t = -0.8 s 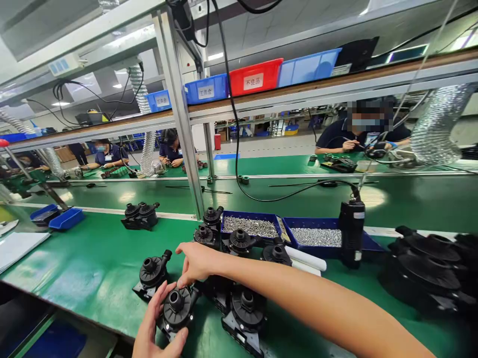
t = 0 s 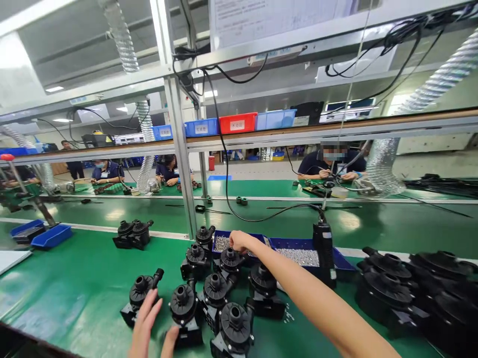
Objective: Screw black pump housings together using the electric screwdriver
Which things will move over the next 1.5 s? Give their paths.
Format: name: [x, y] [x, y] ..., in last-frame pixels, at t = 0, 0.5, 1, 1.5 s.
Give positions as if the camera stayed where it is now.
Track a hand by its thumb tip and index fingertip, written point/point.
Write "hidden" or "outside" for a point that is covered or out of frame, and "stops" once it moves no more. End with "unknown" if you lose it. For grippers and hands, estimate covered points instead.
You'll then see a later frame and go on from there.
small silver screws: hidden [229, 236] [200, 263] [156, 340]
left hand: [170, 318]/[161, 296] [145, 315]/[133, 297] [173, 310]/[171, 297] [158, 342]/[159, 311]
right hand: [229, 251]/[232, 248] [226, 237]/[229, 238] [202, 269]/[200, 264] [163, 348]/[166, 347]

